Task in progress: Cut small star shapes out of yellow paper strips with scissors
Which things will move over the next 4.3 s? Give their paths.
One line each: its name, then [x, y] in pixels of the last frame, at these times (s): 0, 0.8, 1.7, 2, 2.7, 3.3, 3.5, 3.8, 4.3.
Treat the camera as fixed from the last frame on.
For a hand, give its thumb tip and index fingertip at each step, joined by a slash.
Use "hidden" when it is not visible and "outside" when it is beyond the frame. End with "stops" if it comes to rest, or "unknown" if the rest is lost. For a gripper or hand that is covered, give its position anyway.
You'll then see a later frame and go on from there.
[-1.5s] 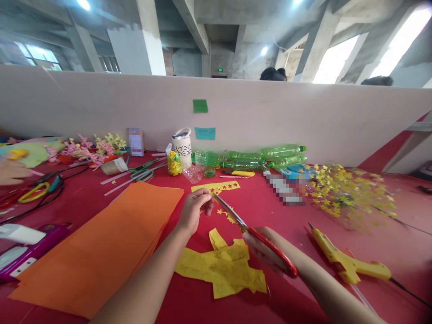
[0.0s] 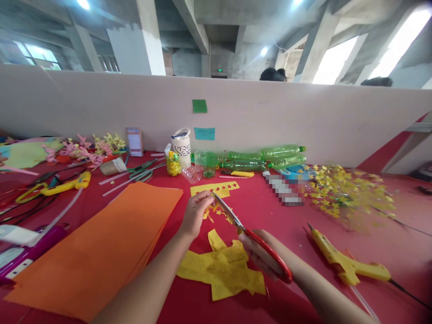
red-handled scissors: [244, 230] [275, 203] [276, 203] [278, 203] [265, 206] [254, 216] [255, 216] [254, 216] [251, 228]
short yellow scrap with star cutouts: [209, 205] [225, 228] [221, 232] [221, 232] [203, 205] [203, 205] [203, 205] hidden hidden
small plain yellow strip: [223, 193] [255, 213] [256, 212] [257, 211] [248, 216] [243, 221] [241, 218] [217, 194] [214, 193]
left hand: [213, 196]/[213, 206] [230, 208]/[229, 221] [227, 227]/[220, 219] [225, 221]/[223, 225] [236, 212]/[237, 214] [246, 224]/[243, 234] [242, 218]/[240, 227] [221, 197]/[220, 204] [219, 196]/[217, 202]
right hand: [236, 237]/[255, 253] [260, 212]/[273, 228] [262, 213]/[276, 226] [263, 210]/[275, 221] [253, 217]/[264, 226] [247, 226]/[252, 229] [246, 223]/[254, 229] [245, 226]/[259, 234] [242, 240]/[262, 244]

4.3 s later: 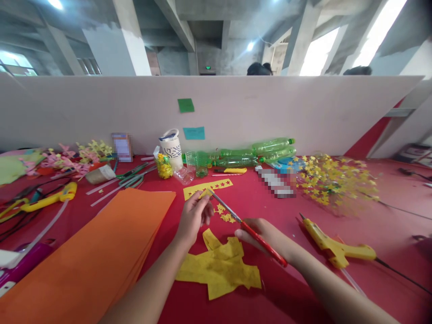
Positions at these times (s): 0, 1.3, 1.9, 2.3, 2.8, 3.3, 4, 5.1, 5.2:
left hand: [210, 196]/[209, 201] [211, 198]/[212, 204] [211, 198]/[211, 204] [211, 199]/[211, 205] [210, 200]/[210, 212] [213, 201]/[213, 215] [211, 200]/[212, 213] [202, 193]/[201, 196] [203, 193]/[203, 199]
right hand: [235, 237]/[255, 239] [235, 232]/[252, 248] [235, 233]/[251, 244] stops

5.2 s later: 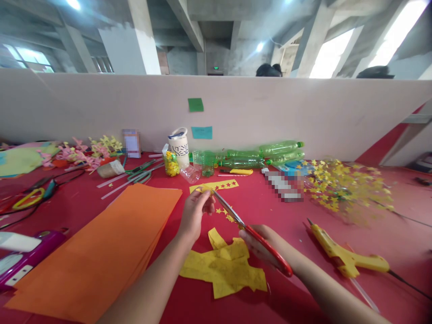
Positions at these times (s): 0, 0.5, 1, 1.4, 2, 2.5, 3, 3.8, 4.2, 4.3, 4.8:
red-handled scissors: [246, 227] [247, 228] [247, 226] [247, 226] [247, 226] [246, 227] [244, 226] [234, 220] [248, 209] [244, 212] [255, 207]
small plain yellow strip: [207, 190] [208, 191] [207, 192] [206, 192] [207, 192] [208, 193] [209, 193] [200, 191] [234, 225] [233, 227] [240, 215]
left hand: [211, 192]/[211, 197] [212, 194]/[212, 201] [212, 195]/[212, 201] [211, 195]/[210, 202] [210, 194]/[210, 204] [213, 196]/[214, 207] [214, 195]/[216, 205] [207, 193]/[209, 202] [238, 231]/[234, 240] [240, 235]/[235, 242] [239, 218]/[238, 229]
right hand: [236, 236]/[255, 245] [239, 236]/[256, 249] [238, 234]/[257, 247] [238, 237]/[259, 247] [240, 237]/[258, 245] [239, 234]/[257, 251] [237, 227]/[253, 247] [226, 224]/[239, 241] [237, 222]/[248, 230] [239, 227]/[247, 231] [243, 216]/[252, 225]

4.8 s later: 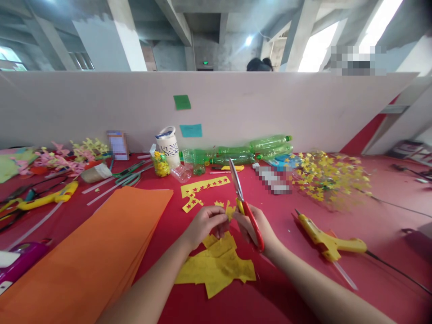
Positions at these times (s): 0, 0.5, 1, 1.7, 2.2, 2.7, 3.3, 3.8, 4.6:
red-handled scissors: [243, 202] [235, 219] [236, 222] [236, 221] [235, 222] stops
small plain yellow strip: [229, 212] [200, 188] [200, 189] stops
left hand: [228, 215]/[227, 225] [201, 193]/[200, 199] [202, 193]/[203, 200] [202, 194]/[202, 201] [202, 195]/[202, 204] [202, 195]/[204, 205] [202, 195]/[204, 204] [202, 195]/[204, 203] [195, 191]/[196, 194]
right hand: [232, 212]/[240, 220] [229, 233]/[246, 236] [228, 231]/[241, 243] [229, 226]/[246, 242] [229, 228]/[244, 242] [226, 229]/[241, 244] [226, 228]/[238, 244] [224, 225]/[238, 244] [224, 234]/[243, 242]

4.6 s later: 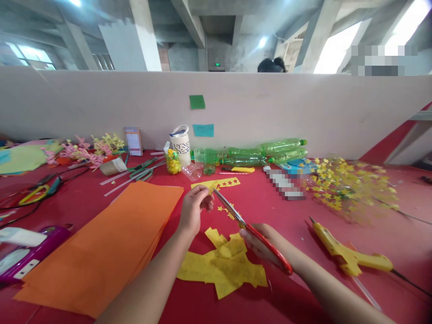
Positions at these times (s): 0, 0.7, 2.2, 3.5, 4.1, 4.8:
left hand: [209, 190]/[209, 193] [212, 191]/[213, 196] [211, 192]/[210, 199] [216, 195]/[217, 204] [212, 192]/[213, 198] [211, 191]/[212, 196]
right hand: [237, 235]/[255, 246] [237, 233]/[256, 244] [239, 238]/[258, 247] [239, 225]/[252, 248] [237, 228]/[254, 246] [237, 235]/[255, 246]

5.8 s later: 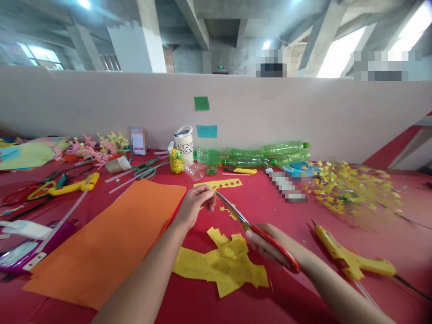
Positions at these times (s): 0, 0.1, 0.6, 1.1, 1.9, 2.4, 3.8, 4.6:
red-handled scissors: [250, 226] [250, 226] [251, 226] [252, 226] [251, 225] [249, 225] [266, 204] [264, 201]
small plain yellow strip: [213, 190] [213, 190] [213, 190] [213, 190] [217, 192] [217, 192] [257, 213] hidden
left hand: [214, 192]/[213, 198] [214, 192]/[213, 198] [214, 193]/[213, 200] [213, 192]/[213, 200] [217, 193]/[218, 202] [218, 193]/[221, 201] [232, 215]/[230, 220] [209, 201]/[207, 203]
right hand: [245, 233]/[259, 249] [245, 233]/[259, 250] [245, 234]/[262, 248] [245, 239]/[261, 246] [245, 232]/[259, 247] [241, 231]/[257, 246] [258, 212]/[263, 216] [258, 211]/[263, 216]

